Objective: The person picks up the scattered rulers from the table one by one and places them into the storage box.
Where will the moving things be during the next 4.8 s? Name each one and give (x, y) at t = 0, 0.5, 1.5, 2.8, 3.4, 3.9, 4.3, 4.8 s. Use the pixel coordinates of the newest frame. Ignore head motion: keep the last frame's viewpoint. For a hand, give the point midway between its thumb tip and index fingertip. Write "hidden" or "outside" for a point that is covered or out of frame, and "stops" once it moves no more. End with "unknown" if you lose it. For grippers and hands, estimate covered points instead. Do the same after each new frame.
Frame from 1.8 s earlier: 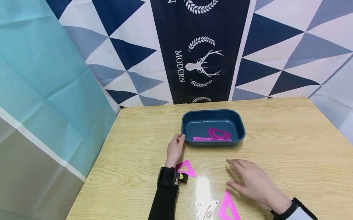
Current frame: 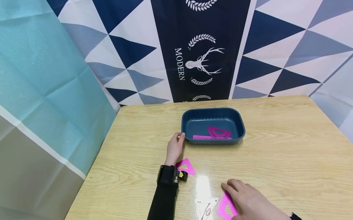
pink set square: (227, 208) (227, 204) (227, 205) (224, 198) (223, 181) (221, 170) (220, 161) (219, 154)
right hand: (228, 201) (231, 204) (225, 204) (227, 198) (227, 181) (224, 171) (222, 162) (222, 152)

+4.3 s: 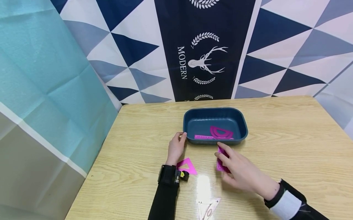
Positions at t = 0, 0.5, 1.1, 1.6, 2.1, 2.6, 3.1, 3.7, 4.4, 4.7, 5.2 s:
pink set square: (222, 161) (221, 155) (221, 147) (222, 137) (220, 133) (220, 131) (219, 132) (217, 132) (217, 131) (218, 132) (220, 132)
right hand: (225, 163) (225, 153) (224, 144) (225, 136) (223, 131) (225, 129) (223, 129) (222, 131) (222, 131) (227, 129) (239, 124)

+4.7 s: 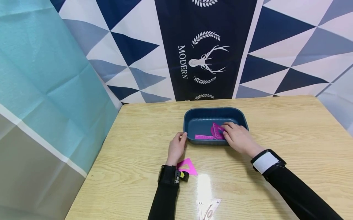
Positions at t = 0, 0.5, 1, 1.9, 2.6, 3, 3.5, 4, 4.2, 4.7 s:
left hand: (193, 134) (192, 134) (193, 134) (192, 134) (197, 147) (199, 161) (197, 168) (195, 167) (195, 168) (196, 171)
right hand: (228, 130) (240, 124) (251, 122) stops

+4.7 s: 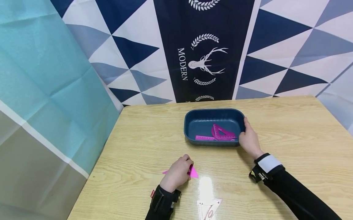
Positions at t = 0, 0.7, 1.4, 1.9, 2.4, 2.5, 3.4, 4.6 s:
long pink set square: (192, 172) (195, 170) (196, 170) (196, 168) (196, 169) (196, 169) (200, 156) (196, 131)
left hand: (196, 171) (198, 171) (200, 172) (200, 169) (200, 170) (200, 170) (205, 155) (214, 133)

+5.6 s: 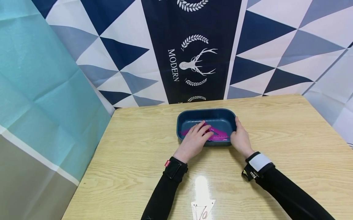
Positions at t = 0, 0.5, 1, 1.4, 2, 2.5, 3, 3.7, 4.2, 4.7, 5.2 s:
long pink set square: (194, 133) (202, 135) stops
clear set square: (202, 210) (202, 210) (202, 210) (202, 210) (202, 210) (202, 210) (210, 208) hidden hidden (206, 177) (193, 136)
left hand: (216, 135) (214, 136) (212, 139) (211, 154) (214, 178) (219, 195) (218, 207) (216, 202) (217, 197) (215, 169) (214, 145)

